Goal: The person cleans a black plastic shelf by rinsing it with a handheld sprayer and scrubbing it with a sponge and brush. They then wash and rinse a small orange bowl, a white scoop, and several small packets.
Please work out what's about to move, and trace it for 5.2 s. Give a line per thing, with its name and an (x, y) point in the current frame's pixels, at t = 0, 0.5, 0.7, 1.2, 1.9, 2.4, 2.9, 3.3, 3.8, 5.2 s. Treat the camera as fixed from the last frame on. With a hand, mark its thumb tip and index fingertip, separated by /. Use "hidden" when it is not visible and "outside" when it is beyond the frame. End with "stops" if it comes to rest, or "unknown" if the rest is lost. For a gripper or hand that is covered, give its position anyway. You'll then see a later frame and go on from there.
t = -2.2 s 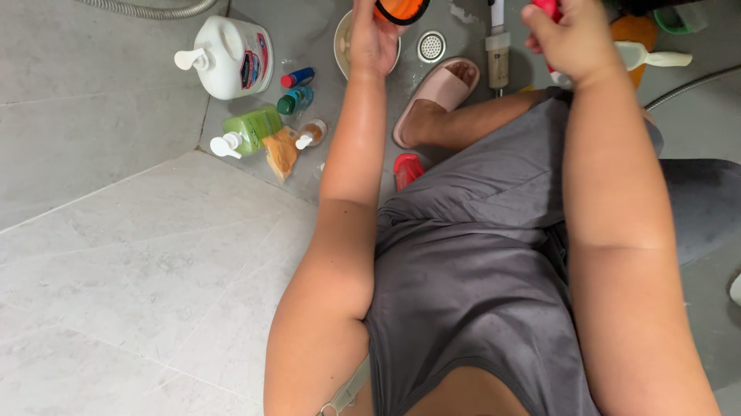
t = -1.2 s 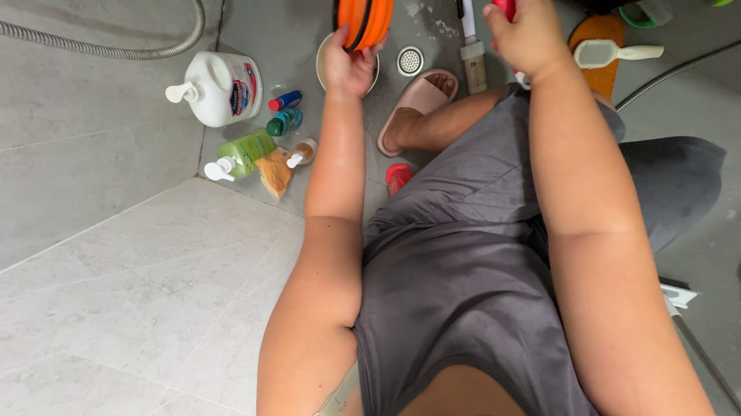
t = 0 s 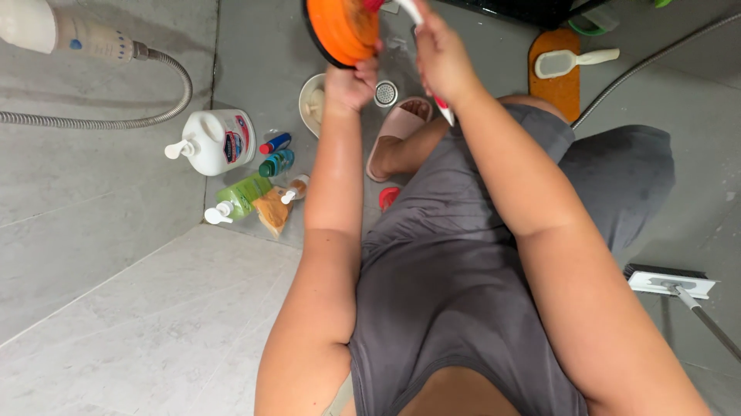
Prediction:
orange collapsible bowl with black rim: (342, 28) (322, 19) (330, 9) (352, 23) (351, 20) (314, 15) (340, 9) (327, 16) (351, 9) outside
red and white scrub brush: (415, 21) (397, 42) (401, 37) (409, 22) (411, 15) (376, 51) (397, 29) (384, 37) outside (385, 29)
left hand: (344, 35)/(358, 30) (342, 36)/(352, 31) (318, 25)/(337, 16) (353, 35)/(360, 24) (348, 31)/(354, 19) (312, 12)/(327, 0) (340, 11)/outside (331, 13)/outside (336, 5)/outside outside
right hand: (414, 39)/(405, 11) (409, 50)/(405, 17) (409, 55)/(400, 21) (407, 38)/outside (411, 43)/(406, 6) (397, 60)/(386, 24) (409, 48)/(402, 9) (402, 49)/(391, 15) (406, 6)/outside (404, 39)/(391, 3)

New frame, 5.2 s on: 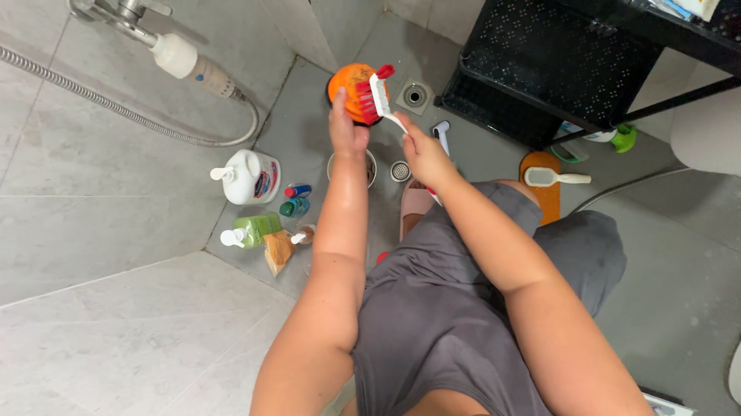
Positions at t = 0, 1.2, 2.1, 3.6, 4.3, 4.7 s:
orange collapsible bowl with black rim: (353, 92) (383, 114) (363, 113) (371, 116) (368, 142) (357, 130)
red and white scrub brush: (398, 122) (405, 102) (393, 141) (396, 140) (401, 156) (403, 141)
left hand: (348, 90)/(358, 80) (374, 109)/(372, 102) (338, 113)/(356, 94) (332, 111)/(361, 99) (337, 122)/(360, 110) (314, 116)/(357, 104)
right hand: (411, 132)/(406, 107) (394, 128)/(402, 107) (396, 150)/(381, 130) (394, 146)/(381, 126) (398, 161)/(377, 145) (404, 145)/(383, 125)

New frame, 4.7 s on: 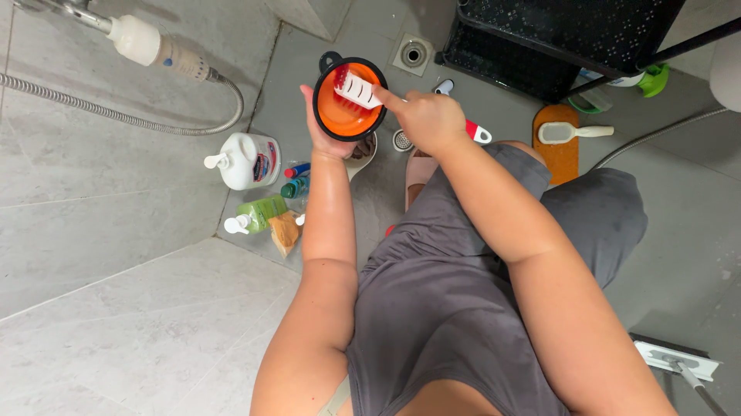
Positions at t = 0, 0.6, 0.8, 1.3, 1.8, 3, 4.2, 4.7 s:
orange collapsible bowl with black rim: (350, 99) (352, 83) (354, 83) (330, 92) (390, 92) (373, 95) (384, 97) (400, 91)
red and white scrub brush: (399, 107) (396, 120) (396, 116) (409, 90) (426, 88) (442, 94) (553, 118) (514, 128)
left hand: (301, 89)/(347, 69) (349, 82)/(340, 57) (335, 83)/(345, 60) (297, 94)/(319, 76) (339, 87)/(356, 73) (375, 117)/(347, 91) (378, 114)/(373, 109) (395, 105)/(391, 103)
right hand: (402, 112)/(377, 91) (399, 126)/(374, 107) (392, 124)/(373, 105) (404, 101)/(391, 70) (410, 77)/(409, 74) (417, 85)/(424, 81) (543, 128)/(539, 110) (520, 148)/(518, 141)

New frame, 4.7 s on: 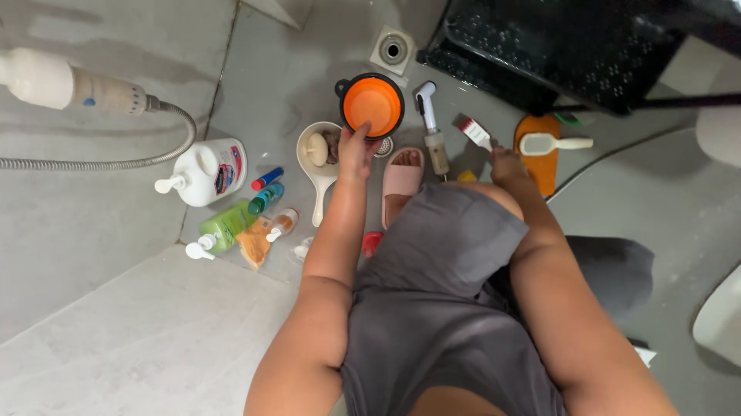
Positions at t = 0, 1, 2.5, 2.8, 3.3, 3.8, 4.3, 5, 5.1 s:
orange collapsible bowl with black rim: (372, 106) (362, 72) (331, 136) (344, 123) (326, 102) (347, 103) (347, 121) (333, 113) (341, 112)
red and white scrub brush: (491, 147) (504, 134) stops
white handheld sprayer with hose: (430, 113) (408, 108) (477, 129) (444, 142) (417, 141) (418, 148) (446, 146) (488, 142) (492, 142)
left hand: (366, 123)/(361, 117) (369, 123)/(358, 111) (346, 119)/(344, 117) (355, 117)/(351, 114) (343, 90)/(344, 85) (349, 103)/(336, 85) (323, 112)/(323, 65) (322, 110)/(307, 87) (326, 109)/(300, 86)
right hand: (496, 164)/(494, 155) (402, 137)/(415, 113) (456, 86)/(466, 78) (435, 110)/(437, 100) (408, 122)/(410, 110) (407, 121)/(410, 109) (419, 123)/(426, 100) (444, 116)/(453, 99) (446, 117)/(456, 101)

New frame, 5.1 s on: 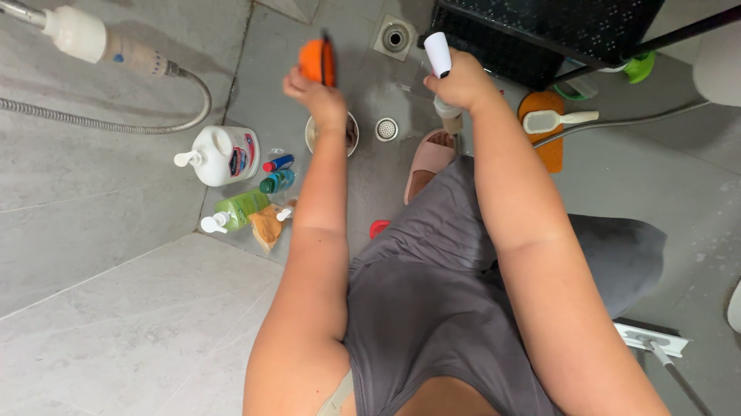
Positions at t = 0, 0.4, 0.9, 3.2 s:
orange collapsible bowl with black rim: (318, 62) (462, 19) outside outside
white handheld sprayer with hose: (440, 60) (508, 45) (531, 40) (437, 64)
left hand: (321, 90)/(297, 67) (423, 42)/(420, 43) outside/(468, 4) (462, 77)/(449, 63)
right hand: (426, 83)/(435, 69) (487, 62)/(493, 53) (504, 55)/(514, 47) outside

